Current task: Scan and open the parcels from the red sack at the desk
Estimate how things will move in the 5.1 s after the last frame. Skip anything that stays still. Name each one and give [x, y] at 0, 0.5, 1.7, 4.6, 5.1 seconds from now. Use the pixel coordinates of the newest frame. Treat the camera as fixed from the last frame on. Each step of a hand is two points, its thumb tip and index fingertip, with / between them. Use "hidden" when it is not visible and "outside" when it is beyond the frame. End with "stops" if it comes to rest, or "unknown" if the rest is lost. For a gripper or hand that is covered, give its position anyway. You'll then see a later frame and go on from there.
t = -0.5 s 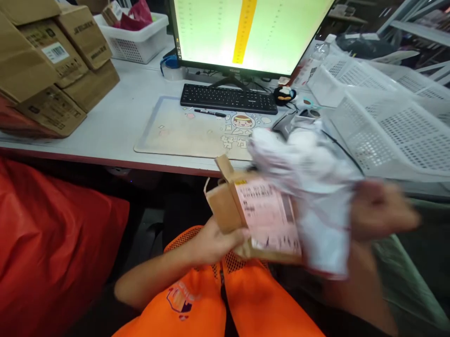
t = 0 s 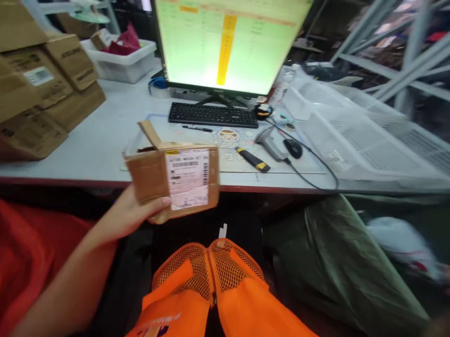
small cardboard box with shipping label: [174, 180] [202, 152] [195, 151] hidden hidden
left hand: [172, 196]/[171, 178] [194, 156]/[199, 136] [169, 169]/[169, 176] unknown

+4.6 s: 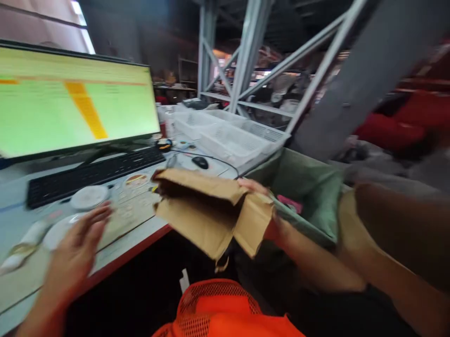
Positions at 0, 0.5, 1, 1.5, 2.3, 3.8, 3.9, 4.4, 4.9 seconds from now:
small bottle with white cap: [25, 245] [18, 244] [9, 242] [7, 219] [13, 226] [35, 205] [31, 203] outside [18, 220]
grey barcode scanner: [180, 168] [180, 168] [180, 168] [176, 166] [147, 164] [108, 178] [123, 172] [182, 170] [184, 169]

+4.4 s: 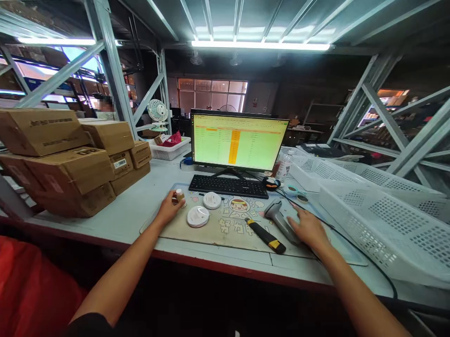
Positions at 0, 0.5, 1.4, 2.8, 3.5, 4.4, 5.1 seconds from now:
small bottle with white cap: [178, 197] [182, 195] [182, 197] [182, 197] [182, 197] [183, 196] [328, 207]
left hand: [186, 197]/[181, 193] [187, 201]/[183, 194] [256, 194]/[255, 187] [260, 197]/[259, 192] [260, 196]/[260, 191] [190, 189]/[180, 181] [222, 222]/[220, 200]
right hand: [285, 217]/[290, 208] [305, 223]/[304, 213] [305, 224]/[305, 212] [306, 221]/[304, 214] [304, 223]/[301, 214] [301, 212]/[303, 204] [332, 208]/[331, 207]

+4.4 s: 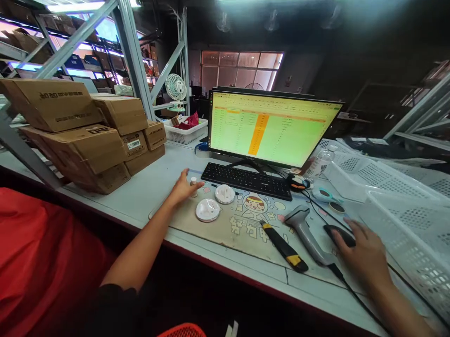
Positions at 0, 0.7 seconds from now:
small bottle with white cap: [193, 186] [382, 230]
black computer mouse: [340, 236] [348, 246]
left hand: [200, 181]/[191, 170] [233, 223]/[233, 197]
right hand: [337, 229]/[341, 217] [391, 236]/[387, 231]

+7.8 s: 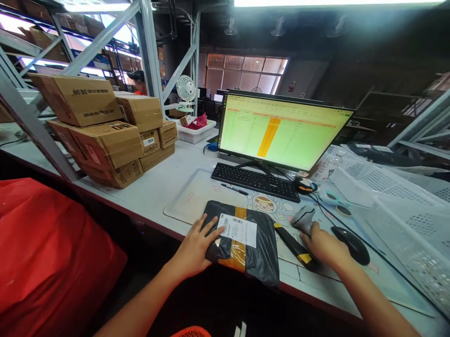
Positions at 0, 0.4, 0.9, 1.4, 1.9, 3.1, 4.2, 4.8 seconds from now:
grey barcode scanner: [306, 223] [308, 225] [310, 229] stops
black and yellow utility knife: [294, 246] [294, 246] [294, 246] [283, 237] [222, 195] [276, 227] [287, 237] [287, 237]
dark grey mailer with yellow tape: [240, 240] [239, 240] [239, 238] [200, 190] [214, 201] [222, 223] [214, 235] [218, 228]
left hand: [210, 259]/[224, 228] [208, 253]/[223, 227] [210, 254]/[223, 227] [193, 218]/[195, 211] [200, 225]/[206, 219] [234, 231]/[232, 232] [225, 296]/[221, 303] [201, 273]/[203, 279]
right hand: [304, 228]/[313, 230] [278, 198]/[280, 202] [268, 196]/[274, 195] [289, 246]/[285, 232] [232, 202]/[219, 186] [268, 226]/[265, 215] [224, 190]/[226, 195] [225, 229]/[220, 218]

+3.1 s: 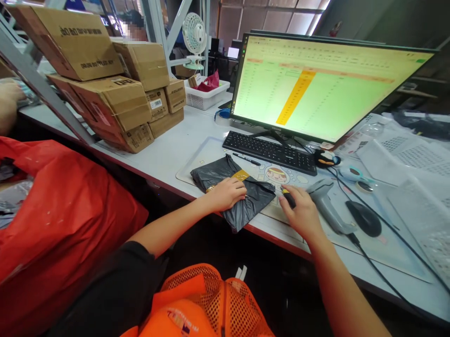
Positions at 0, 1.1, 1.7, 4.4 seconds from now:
black and yellow utility knife: [289, 198] [299, 207] stops
dark grey mailer with yellow tape: [233, 190] [225, 200] [230, 194] hidden
flat cream packets in clear wrap: hidden [233, 202] [226, 198] [235, 172]
left hand: [245, 198]/[243, 198] [235, 248]/[230, 252] [213, 229]/[215, 234] [228, 185]/[225, 182]
right hand: [281, 196]/[279, 186] [237, 160]/[238, 165] [236, 196]/[232, 186] unknown

